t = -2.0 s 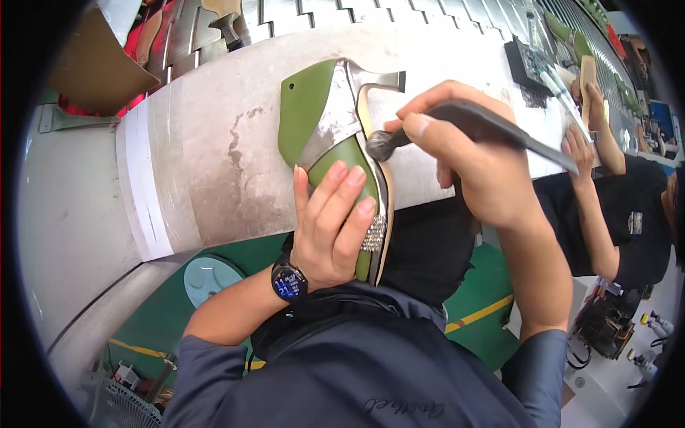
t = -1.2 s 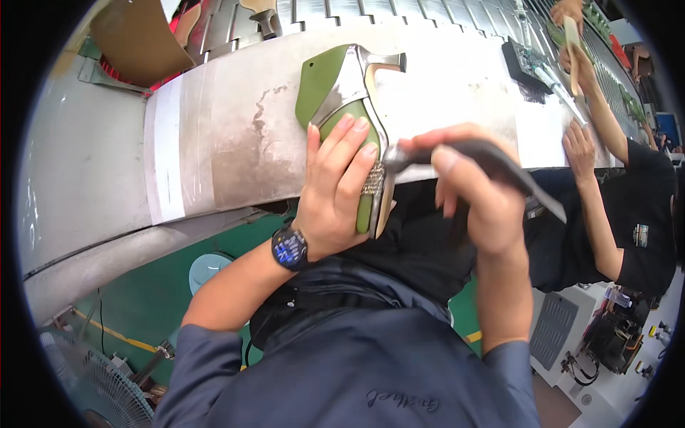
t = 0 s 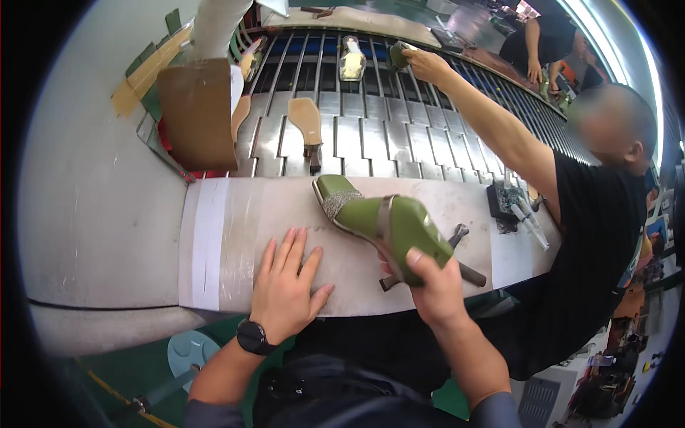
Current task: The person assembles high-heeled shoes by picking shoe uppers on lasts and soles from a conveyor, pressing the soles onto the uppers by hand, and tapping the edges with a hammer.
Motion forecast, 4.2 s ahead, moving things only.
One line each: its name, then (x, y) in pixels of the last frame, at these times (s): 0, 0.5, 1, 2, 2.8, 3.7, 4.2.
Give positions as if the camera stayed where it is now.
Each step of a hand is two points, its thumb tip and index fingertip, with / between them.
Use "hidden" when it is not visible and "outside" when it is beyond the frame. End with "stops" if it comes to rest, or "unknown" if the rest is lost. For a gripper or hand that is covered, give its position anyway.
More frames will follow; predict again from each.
green high-heeled shoe on a last: (385, 225) (424, 137) (439, 138) stops
dark cobbler's hammer: (455, 259) (455, 259) (459, 241) (458, 230) stops
tan sole with heel: (307, 128) (307, 128) (304, 125) (393, 206) (403, 202) (397, 200) (397, 213)
green shoe upper on a last: (351, 59) (351, 59) (351, 59) (351, 59) (351, 59) (356, 70) (327, 264)
left hand: (326, 286)/(316, 248) (318, 287)/(310, 248) (309, 149)/(292, 144) (348, 238)/(352, 205) (347, 210)/(346, 186) (356, 90)/(336, 67) (303, 305)/(288, 244)
right hand: (412, 249)/(401, 224) (420, 149)/(442, 137) (445, 232)/(448, 214) (377, 213)/(378, 247) (382, 249)/(390, 258) (378, 277)/(386, 276) (400, 226)/(401, 242)

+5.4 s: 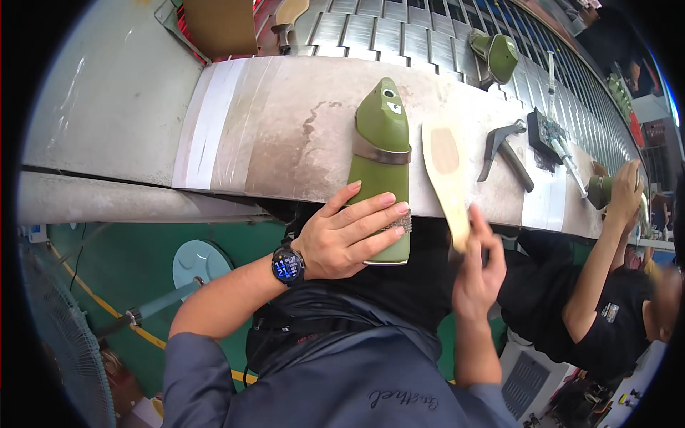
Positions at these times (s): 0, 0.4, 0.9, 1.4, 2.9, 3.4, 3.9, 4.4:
tan sole with heel: (447, 182) (448, 215) (457, 208) (464, 244) (470, 226) (479, 224) (501, 189) (497, 188)
green shoe upper on a last: (381, 171) (411, 168) (401, 122) (458, 154) (447, 201) (436, 207) (449, 185) (451, 166)
left hand: (378, 241)/(399, 228) (410, 234)/(445, 204) (399, 29)/(410, 5) (464, 110)/(463, 61) (488, 240)/(509, 148) (495, 90)/(520, 126) (506, 109)/(521, 86) (490, 182)/(511, 88)
right hand: (470, 238)/(468, 230) (427, 234)/(416, 225) (476, 209)/(432, 208) (454, 258)/(435, 242) (461, 256)/(431, 251) (480, 238)/(440, 229) (518, 187)/(474, 179) (502, 197)/(467, 195)

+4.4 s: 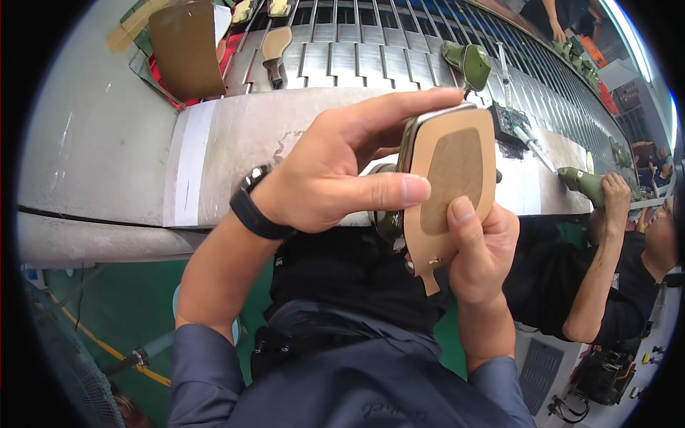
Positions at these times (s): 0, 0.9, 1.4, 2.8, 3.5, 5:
tan sole with heel: (449, 187) (350, 279) (322, 233) (373, 218) (368, 210) (396, 200)
green shoe upper on a last: (396, 177) (363, 224) (362, 186) (352, 182) (354, 175) (368, 192)
left hand: (431, 184)/(450, 93) (356, 231)/(329, 205) (294, 206)/(297, 173) (421, 139)/(412, 119) (353, 87)/(388, 135) (398, 92)/(405, 113)
right hand: (459, 195)/(428, 199) (351, 293)/(368, 287) (347, 234)/(374, 237) (461, 180)/(462, 154) (389, 183)/(381, 153) (392, 139)/(416, 125)

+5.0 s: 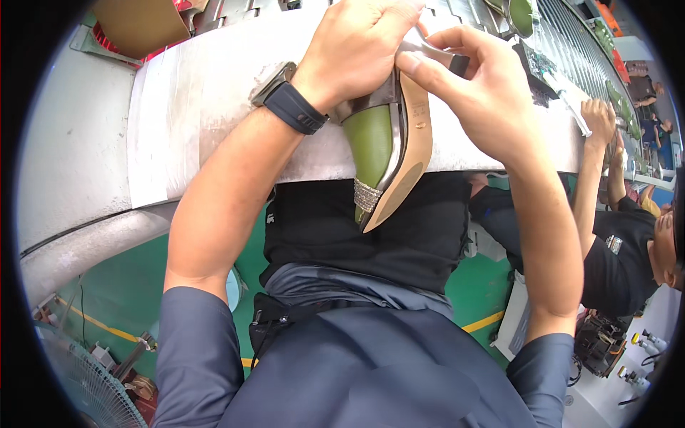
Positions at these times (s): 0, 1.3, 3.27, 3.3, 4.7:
tan sole with heel: (411, 144) (410, 147) (388, 132) (390, 131) (380, 158)
green shoe upper on a last: (372, 134) (375, 138) (377, 99) (382, 96) (394, 111)
left hand: (413, 5)/(421, 33) (409, 25)/(413, 22) (365, 164)/(361, 85) (363, 163)/(357, 83) (341, 170)/(381, 95)
right hand: (406, 65)/(435, 50) (394, 102)/(420, 97) (412, 127)/(425, 98) (409, 127)/(421, 99) (409, 151)/(426, 135)

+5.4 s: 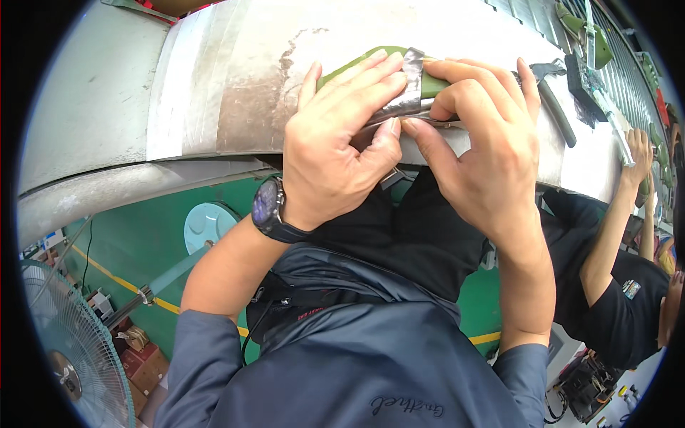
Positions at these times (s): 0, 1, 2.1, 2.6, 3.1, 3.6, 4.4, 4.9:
tan sole with heel: (412, 122) (416, 127) (457, 121) (477, 142) (472, 119) (494, 94) (487, 91) (481, 91)
green shoe upper on a last: (412, 86) (423, 83) (449, 82) (477, 112) (465, 95) (463, 84) (457, 81) (448, 85)
left hand: (390, 122)/(406, 78) (393, 113)/(425, 80) (418, 116)/(431, 62) (462, 142)/(473, 95) (454, 124)/(461, 76) (455, 114)/(450, 67) (447, 112)/(443, 65) (439, 121)/(439, 63)
right hand: (427, 119)/(447, 113) (421, 116)/(444, 116) (468, 125)/(496, 65) (480, 141)/(495, 103) (472, 114)/(488, 79) (546, 105)/(564, 92) (534, 107)/(550, 88) (528, 116)/(546, 90)

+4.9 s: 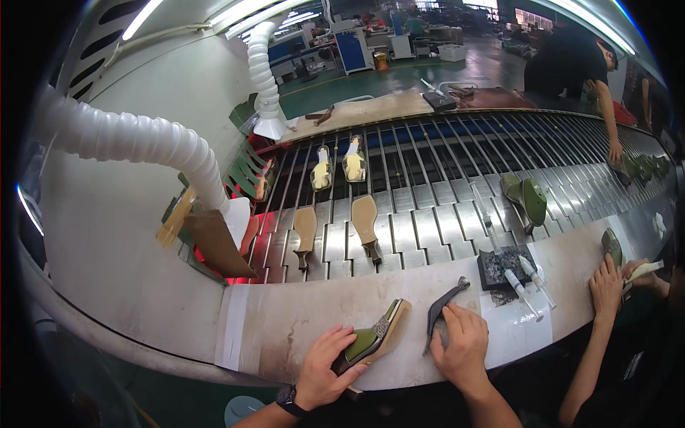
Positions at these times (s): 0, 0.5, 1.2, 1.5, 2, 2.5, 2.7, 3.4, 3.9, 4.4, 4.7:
dark cobbler's hammer: (439, 308) (436, 310) (421, 385) (417, 374) (389, 337) (402, 312) (378, 348) (352, 386) (327, 395) (421, 364) (433, 356)
tan sole with heel: (387, 337) (388, 335) (378, 349) (376, 354) (376, 350) (372, 355) (371, 355) (356, 366) (354, 370) (374, 348) (325, 332)
green shoe upper on a last: (362, 342) (367, 338) (360, 346) (358, 353) (363, 347) (361, 352) (361, 353) (348, 351) (351, 353) (362, 339) (306, 325)
left hand: (361, 364)/(353, 332) (368, 360)/(359, 325) (373, 362)/(371, 312) (370, 368)/(372, 315) (363, 372)/(375, 322) (365, 370)/(363, 316) (365, 370)/(364, 318) (340, 358)/(346, 330) (344, 358)/(348, 331) (368, 358)/(357, 314) (345, 349)/(314, 276)
right hand: (439, 332)/(448, 306) (441, 325)/(447, 301) (431, 374)/(429, 349) (414, 370)/(413, 352) (393, 347)/(395, 332) (401, 308)/(399, 303) (388, 354)/(387, 339) (367, 381)/(370, 364) (346, 405)/(342, 385) (412, 352)/(409, 344) (420, 341)/(418, 334)

